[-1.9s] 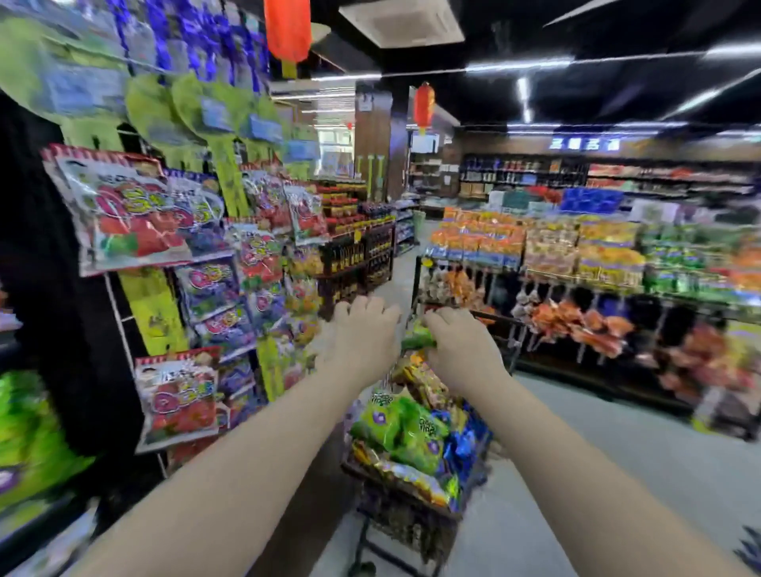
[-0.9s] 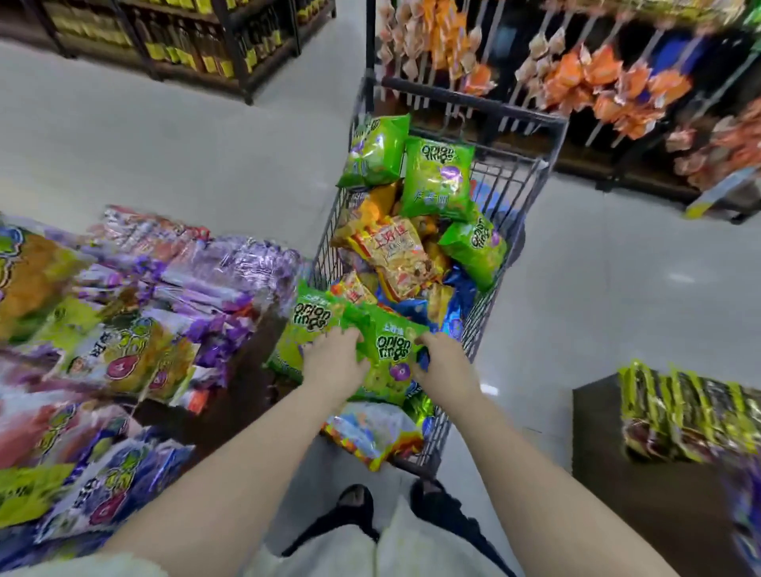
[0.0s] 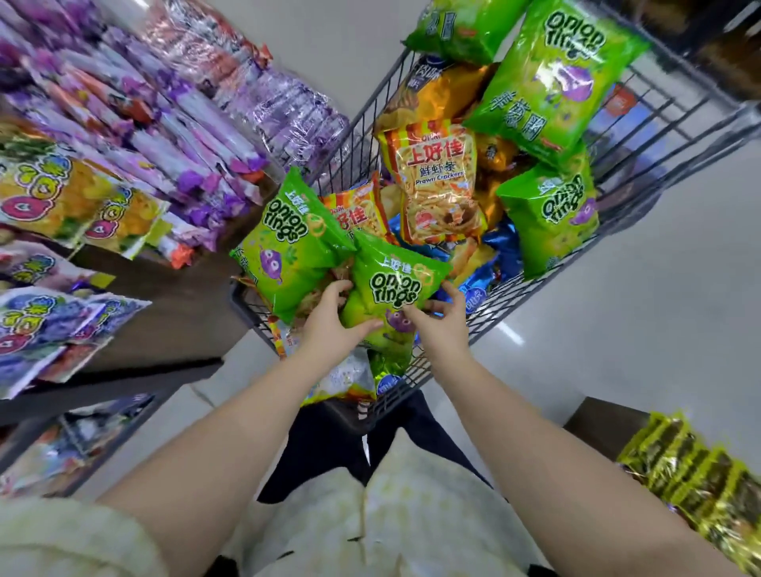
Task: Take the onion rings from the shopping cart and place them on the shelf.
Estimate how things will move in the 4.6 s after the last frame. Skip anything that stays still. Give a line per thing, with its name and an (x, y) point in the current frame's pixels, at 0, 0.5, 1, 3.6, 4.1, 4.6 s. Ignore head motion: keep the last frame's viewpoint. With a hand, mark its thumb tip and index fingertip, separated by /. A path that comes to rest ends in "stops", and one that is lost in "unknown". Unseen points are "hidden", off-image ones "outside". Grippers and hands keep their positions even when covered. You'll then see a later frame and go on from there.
green onion rings bag: (394, 295) (303, 260) outside hidden hidden hidden
left hand: (383, 319)/(350, 282) (301, 290)/(260, 274) outside unknown
right hand: (404, 304)/(441, 283) (340, 281)/(345, 222) outside unknown

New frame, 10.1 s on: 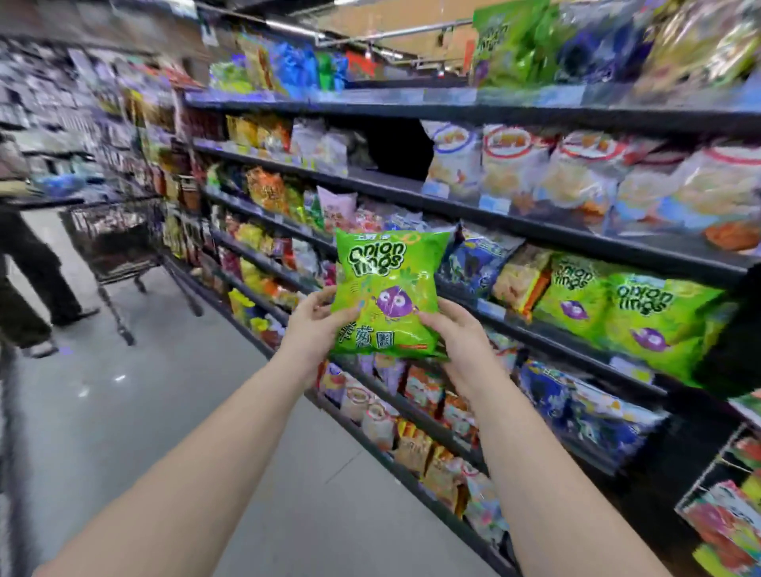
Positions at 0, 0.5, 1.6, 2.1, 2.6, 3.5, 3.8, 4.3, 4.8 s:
green onion rings bag: (389, 293) (395, 132) (440, 55) (463, 76) (467, 77) (442, 68) (442, 68) hidden hidden
left hand: (361, 311)/(346, 292) (369, 140)/(357, 130) (421, 61)/(418, 51) (441, 36)/(447, 61) (445, 38)/(462, 58) (420, 108)/(424, 95) (429, 176)/(434, 163) (476, 319)/(497, 314) outside
right hand: (417, 323)/(419, 306) (418, 147)/(428, 139) (450, 56)/(456, 47) (473, 47)/(487, 52) (474, 53)/(487, 57) (435, 112)/(438, 97) (435, 182)/(442, 164) (472, 342)/(483, 328) outside

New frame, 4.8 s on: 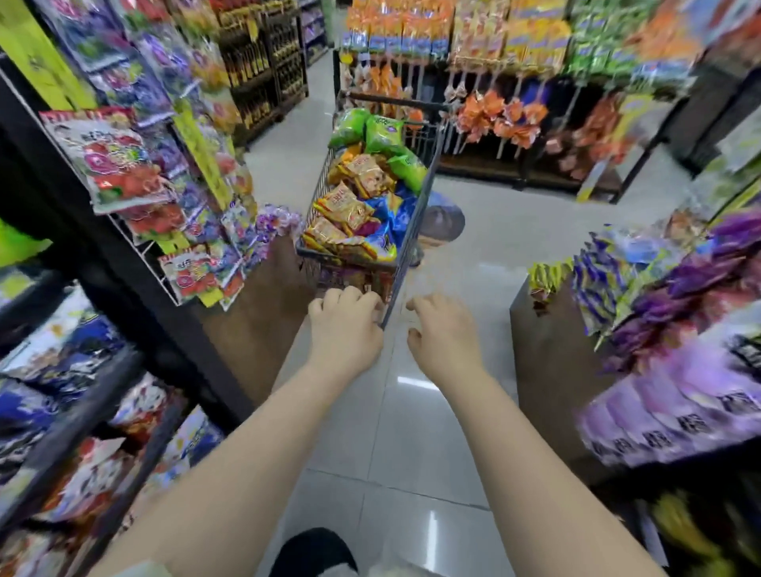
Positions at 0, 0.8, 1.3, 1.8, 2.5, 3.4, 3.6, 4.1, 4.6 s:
green onion rings bag: (408, 170) (408, 170) (408, 170) (409, 171) (404, 176) (406, 183) (408, 198) (416, 280) (176, 408)
left hand: (369, 330)/(371, 314) (418, 188)/(420, 184) (418, 161)/(413, 160) (416, 172)/(401, 179) (414, 165)/(401, 179) (422, 176)/(417, 186) (430, 194)/(424, 202) (453, 274)/(448, 296) (268, 393)/(252, 431)
right hand: (417, 334)/(412, 315) (439, 193)/(437, 182) (445, 156)/(441, 153) (422, 157)/(417, 151) (417, 161)/(403, 161) (418, 160)/(398, 166) (414, 170)/(398, 176) (417, 242)/(406, 250) (235, 327)/(177, 348)

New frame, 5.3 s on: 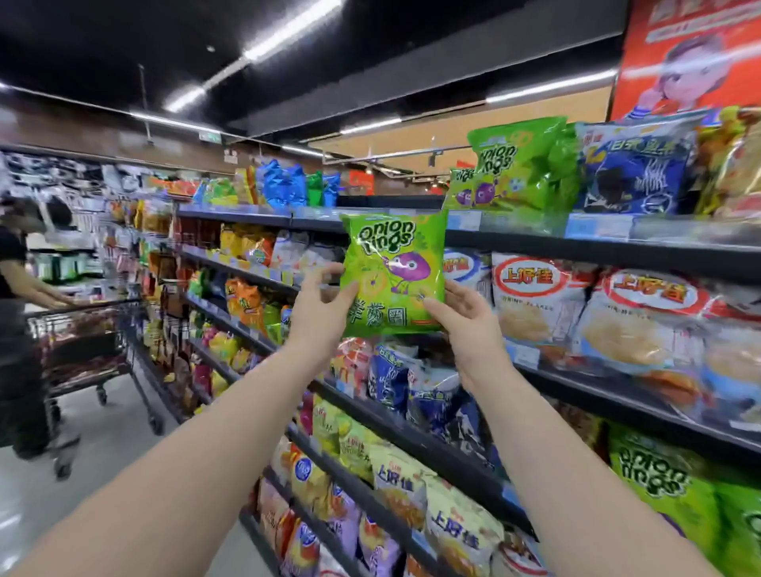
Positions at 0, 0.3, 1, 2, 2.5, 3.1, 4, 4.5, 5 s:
green onion rings bag: (395, 271) (379, 185) (429, 171) (451, 188) (456, 183) stops
left hand: (354, 282)/(347, 269) (356, 200)/(349, 184) (419, 190)/(412, 162) (437, 205)/(443, 172) (417, 196)/(426, 182) (532, 369)/(560, 355) unknown
right hand: (422, 305)/(434, 288) (398, 210)/(414, 199) (446, 189)/(450, 146) (458, 201)/(466, 171) (442, 202)/(443, 189) (560, 418)/(575, 392) unknown

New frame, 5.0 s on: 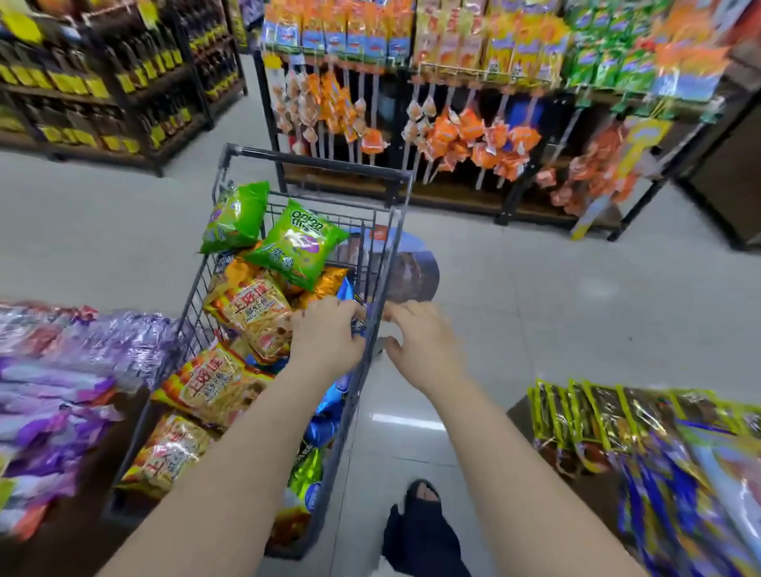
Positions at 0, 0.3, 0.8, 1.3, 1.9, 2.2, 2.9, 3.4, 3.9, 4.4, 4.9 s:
green onion rings bag: (298, 243) (298, 243) (306, 241) (317, 245) (293, 270) (269, 367) hidden hidden hidden hidden hidden
left hand: (357, 335)/(359, 313) (338, 282)/(333, 270) (297, 240)/(270, 231) (315, 240)/(281, 240) (320, 267)/(297, 286) (307, 355)/(290, 381) unknown
right hand: (393, 347)/(390, 328) (374, 274)/(365, 261) (329, 251)/(333, 247) (329, 253)/(325, 253) (324, 250)/(302, 243) (314, 334)/(275, 337) outside unknown

